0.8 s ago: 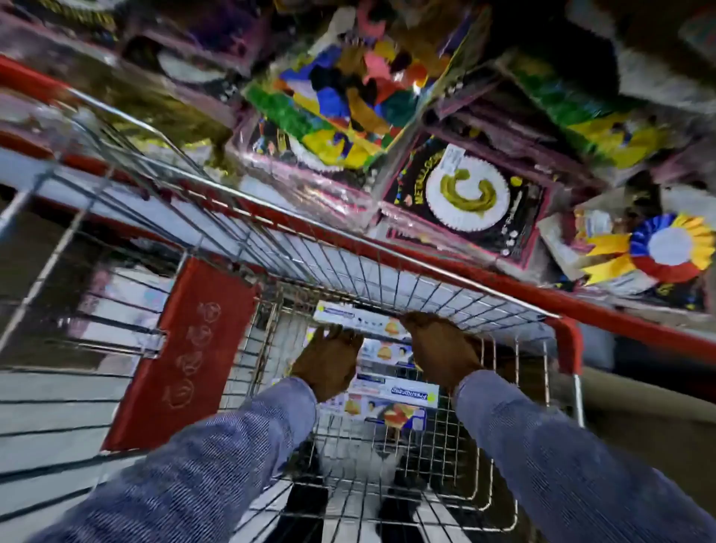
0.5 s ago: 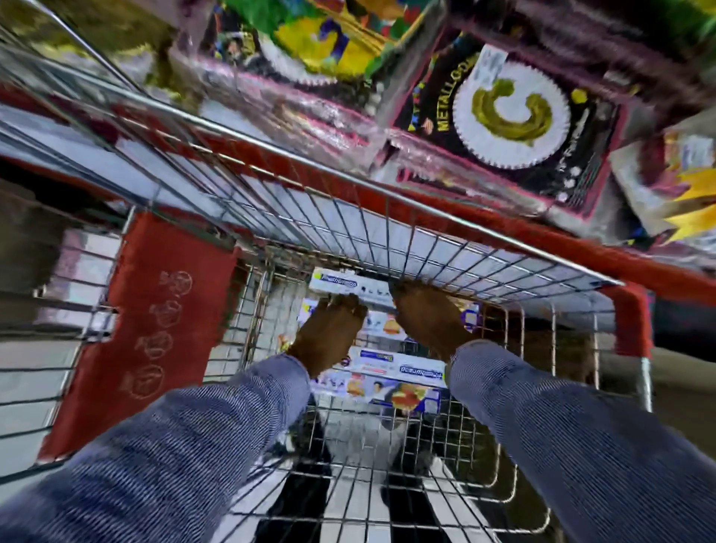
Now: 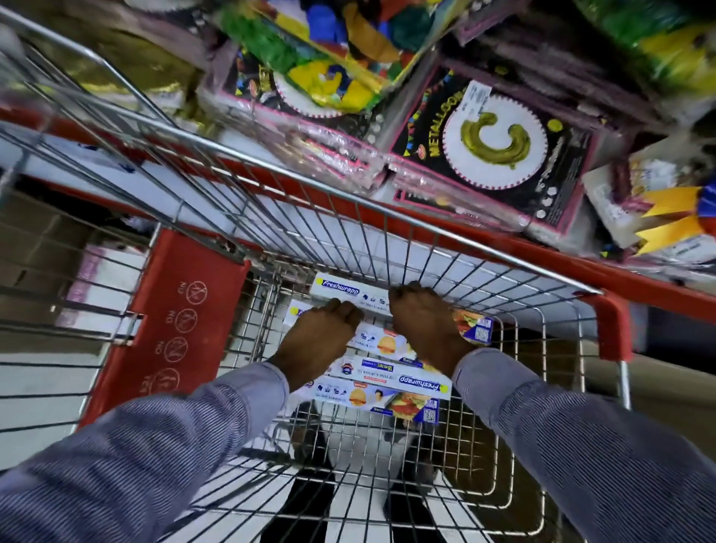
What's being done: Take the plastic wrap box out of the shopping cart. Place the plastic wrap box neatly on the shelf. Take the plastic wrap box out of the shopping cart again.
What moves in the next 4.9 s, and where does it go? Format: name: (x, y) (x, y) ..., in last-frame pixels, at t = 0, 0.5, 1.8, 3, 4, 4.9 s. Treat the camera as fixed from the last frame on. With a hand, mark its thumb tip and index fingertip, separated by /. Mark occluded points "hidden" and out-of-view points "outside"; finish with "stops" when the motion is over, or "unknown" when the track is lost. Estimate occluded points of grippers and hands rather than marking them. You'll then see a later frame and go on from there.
white Freshwrapp plastic wrap box: (401, 306) (397, 173) hidden hidden hidden hidden
white Freshwrapp plastic wrap box: (369, 338) (424, 395) hidden hidden hidden hidden
white Freshwrapp plastic wrap box: (378, 373) (378, 373) (378, 373) (378, 373) (378, 373) (358, 355)
left hand: (329, 338)/(352, 308) (250, 448)/(296, 296) unknown
right hand: (411, 315)/(404, 296) (439, 190)/(418, 96) unknown

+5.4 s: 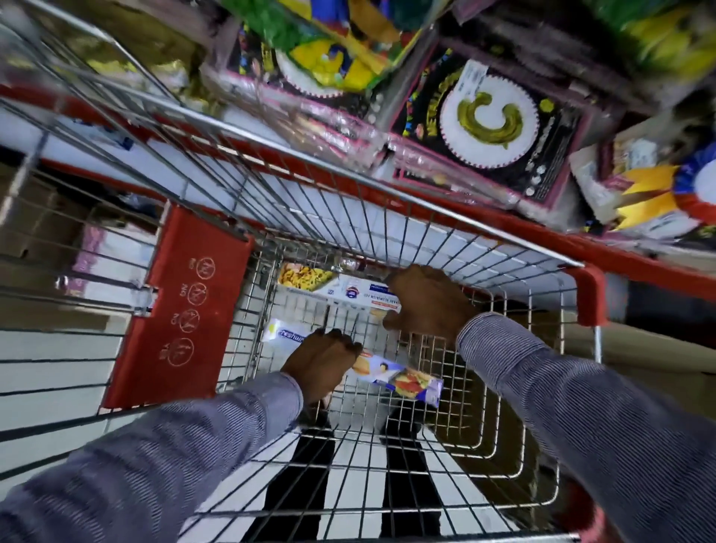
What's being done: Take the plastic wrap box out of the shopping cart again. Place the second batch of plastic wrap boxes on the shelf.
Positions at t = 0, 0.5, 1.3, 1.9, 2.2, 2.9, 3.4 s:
white Freshwrapp plastic wrap box: (352, 363) (399, 180) hidden hidden hidden hidden hidden
left hand: (332, 356)/(352, 343) (312, 306)/(345, 156) unknown

